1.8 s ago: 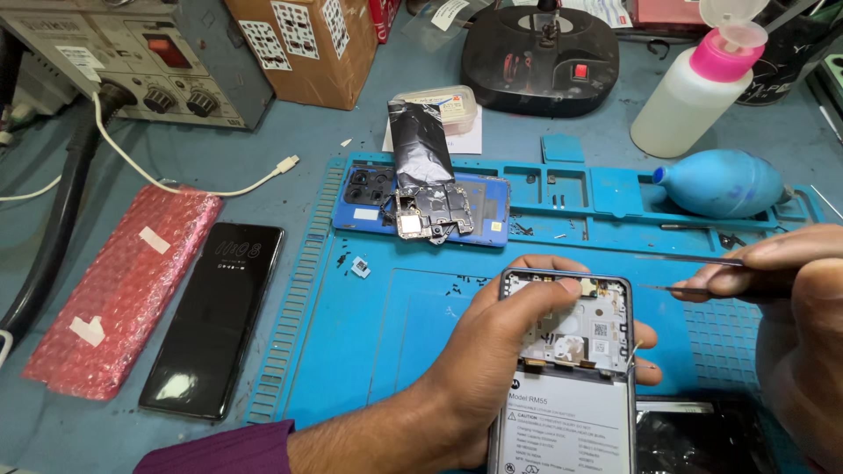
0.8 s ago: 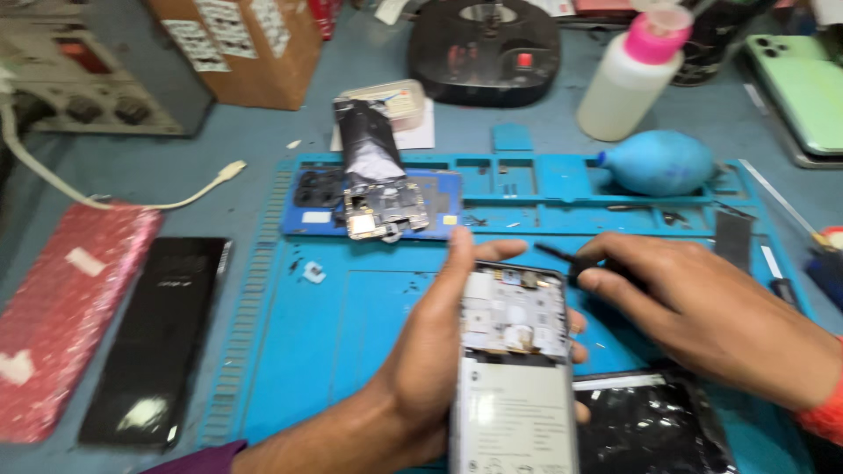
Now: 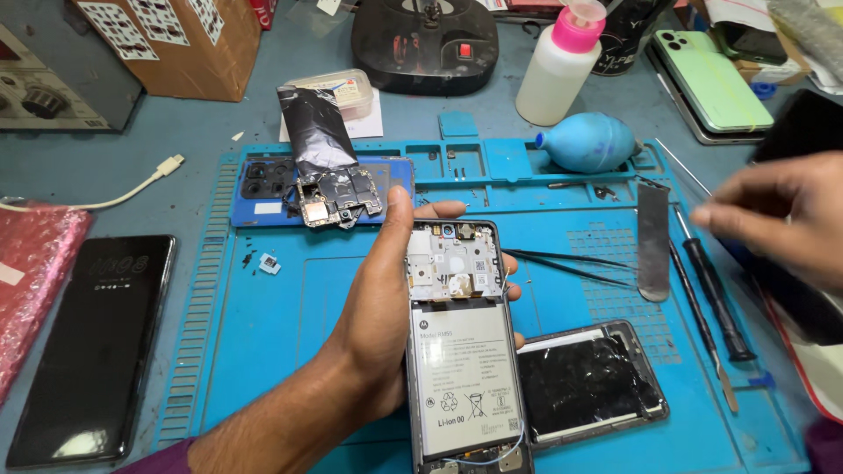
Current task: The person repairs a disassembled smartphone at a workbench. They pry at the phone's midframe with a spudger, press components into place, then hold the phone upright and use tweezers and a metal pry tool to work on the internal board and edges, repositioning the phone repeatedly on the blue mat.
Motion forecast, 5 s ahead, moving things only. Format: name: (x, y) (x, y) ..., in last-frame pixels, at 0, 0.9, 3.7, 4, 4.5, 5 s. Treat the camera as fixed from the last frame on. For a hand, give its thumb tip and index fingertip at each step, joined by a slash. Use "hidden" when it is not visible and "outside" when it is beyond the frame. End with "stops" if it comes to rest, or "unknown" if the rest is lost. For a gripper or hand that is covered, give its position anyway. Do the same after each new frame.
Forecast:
opened smartphone with white battery: (464, 350) (471, 346) (438, 336) (435, 327) (442, 328) (445, 336)
black spudger stick: hidden hidden (770, 41) (526, 221) (606, 167) outside
left hand: (390, 190)/(469, 215) (406, 190)/(482, 220) (377, 177)/(460, 210) (380, 182)/(459, 211) (386, 187)/(466, 221) (394, 187)/(472, 224)
right hand: (685, 213)/(689, 213) (700, 304)/(737, 310) outside (527, 198)/(522, 179) (557, 200)/(539, 202) outside

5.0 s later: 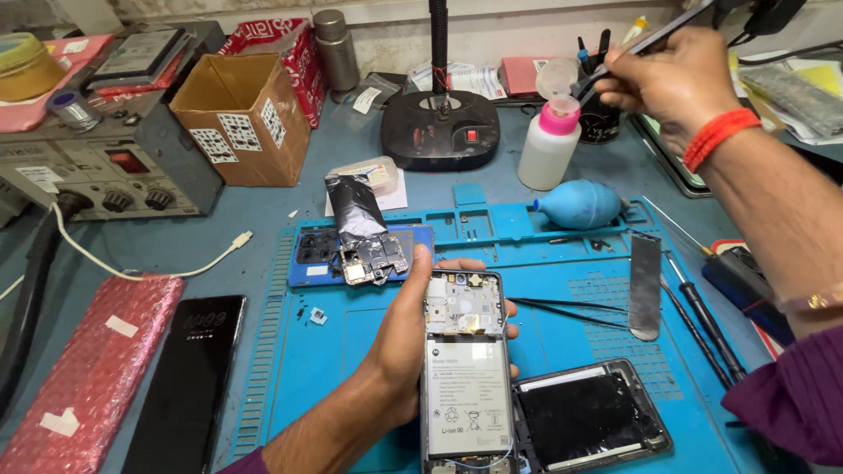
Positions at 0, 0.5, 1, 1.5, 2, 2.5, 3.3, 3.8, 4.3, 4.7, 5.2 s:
opened smartphone with white battery: (466, 377) (477, 386) (468, 371) (462, 363) (467, 364) (485, 373) (505, 389) (511, 395) stops
black spudger stick: (645, 46) (636, 64) (629, 72) (629, 74) (629, 80) (628, 124) (570, 230) (568, 229) (571, 223) (576, 219) (584, 217)
left hand: (416, 245)/(486, 274) (422, 260)/(494, 286) (419, 264)/(489, 285) (410, 256)/(481, 277) (409, 250)/(484, 271) (427, 254)/(499, 276) (440, 267)/(516, 288) (440, 266)/(521, 288) (448, 267)/(523, 290) stops
right hand: (600, 42)/(603, 45) (578, 63)/(575, 68) (571, 67)/(578, 72) (570, 66)/(574, 70) (568, 68)/(572, 77) (595, 110)/(585, 124) (546, 256)/(543, 261) (542, 258)/(540, 259) (542, 252)/(539, 260) (543, 251)/(546, 253) (551, 247)/(549, 255)

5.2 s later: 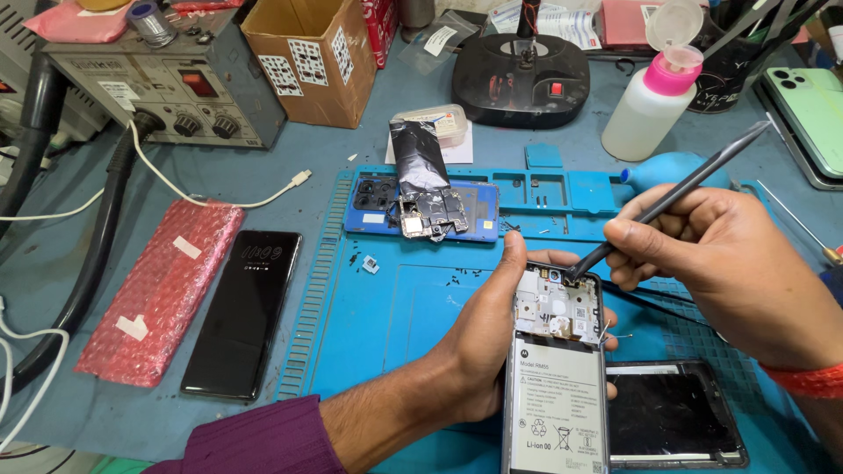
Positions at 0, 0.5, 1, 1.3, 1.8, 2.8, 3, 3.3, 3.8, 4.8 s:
opened smartphone with white battery: (557, 379) (555, 378) (549, 369) (533, 358) (526, 349) (530, 343) (530, 343) (528, 350) (503, 344) (519, 342)
black spudger stick: (669, 199) (665, 205) (687, 195) (687, 253) (654, 251) (615, 233) stops
left hand: (509, 232)/(583, 270) (504, 231)/(581, 265) (494, 224)/(572, 256) (479, 206)/(561, 243) (480, 197)/(562, 237) (481, 196)/(569, 242) (483, 196)/(567, 239) (484, 206)/(555, 239) (453, 206)/(542, 252) (467, 200)/(567, 256)
right hand: (624, 227)/(618, 236) (623, 233)/(620, 240) (648, 222)/(635, 234) (660, 242)/(667, 251) (666, 284)/(690, 281) (663, 282)/(684, 270) (659, 282)/(682, 271) (607, 272)/(615, 261) (567, 282)/(558, 309) (580, 287)/(572, 308)

